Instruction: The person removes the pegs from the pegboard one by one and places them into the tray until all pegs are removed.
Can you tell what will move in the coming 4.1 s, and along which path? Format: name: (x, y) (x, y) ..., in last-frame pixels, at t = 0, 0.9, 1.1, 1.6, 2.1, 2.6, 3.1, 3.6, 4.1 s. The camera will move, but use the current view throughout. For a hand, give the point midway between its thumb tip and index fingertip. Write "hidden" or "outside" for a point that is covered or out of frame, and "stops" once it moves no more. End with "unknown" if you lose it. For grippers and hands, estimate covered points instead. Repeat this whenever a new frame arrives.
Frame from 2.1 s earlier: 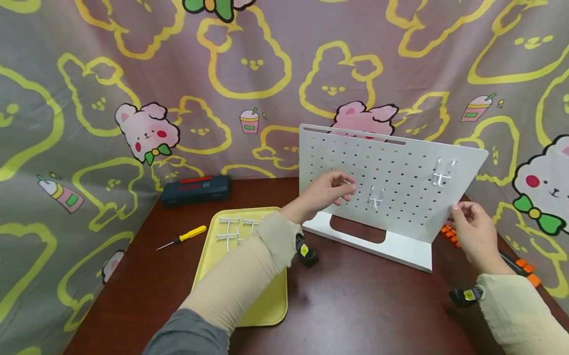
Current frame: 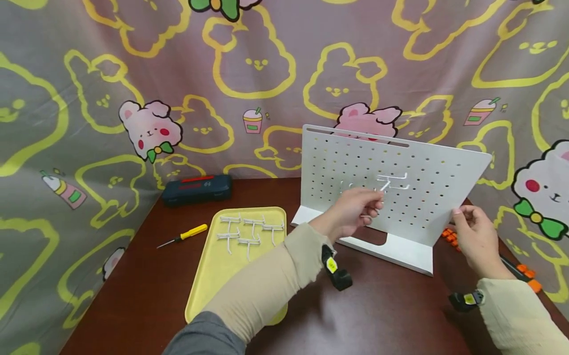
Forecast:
white metal peg hook: (390, 182) (271, 225) (272, 229) (269, 242) (273, 246) (278, 251) stops
left hand: (384, 198) (268, 239) (267, 247) (267, 257) (270, 263) (274, 253) (306, 204) (336, 201) (343, 201)

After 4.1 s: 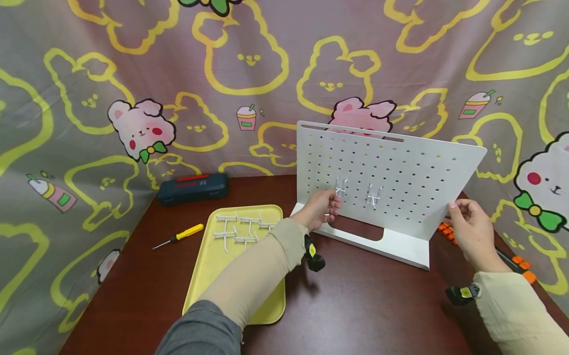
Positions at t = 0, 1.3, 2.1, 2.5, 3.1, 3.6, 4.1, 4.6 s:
white metal peg hook: (340, 190) (309, 195) (225, 226) (216, 237) (218, 247) (219, 250) (220, 252) (222, 257)
left hand: (338, 197) (302, 208) (219, 239) (211, 252) (214, 257) (216, 259) (214, 269) (218, 252)

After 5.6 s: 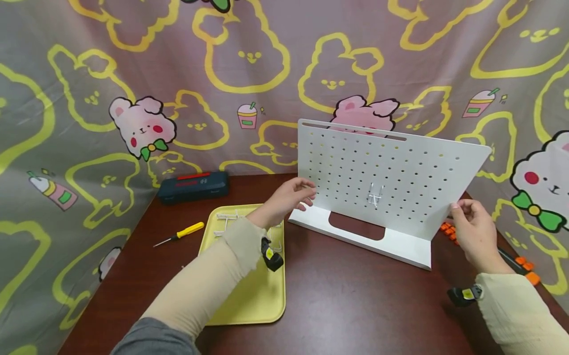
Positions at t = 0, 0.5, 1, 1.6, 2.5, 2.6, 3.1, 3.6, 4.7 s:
white metal peg hook: (374, 195) (374, 195) (375, 195) (376, 195) (353, 185) (344, 186) (297, 190) (255, 216) (243, 258)
left hand: (315, 189) (356, 201) (381, 209) (380, 205) (352, 203) (342, 203) (295, 207) (253, 232) (239, 275)

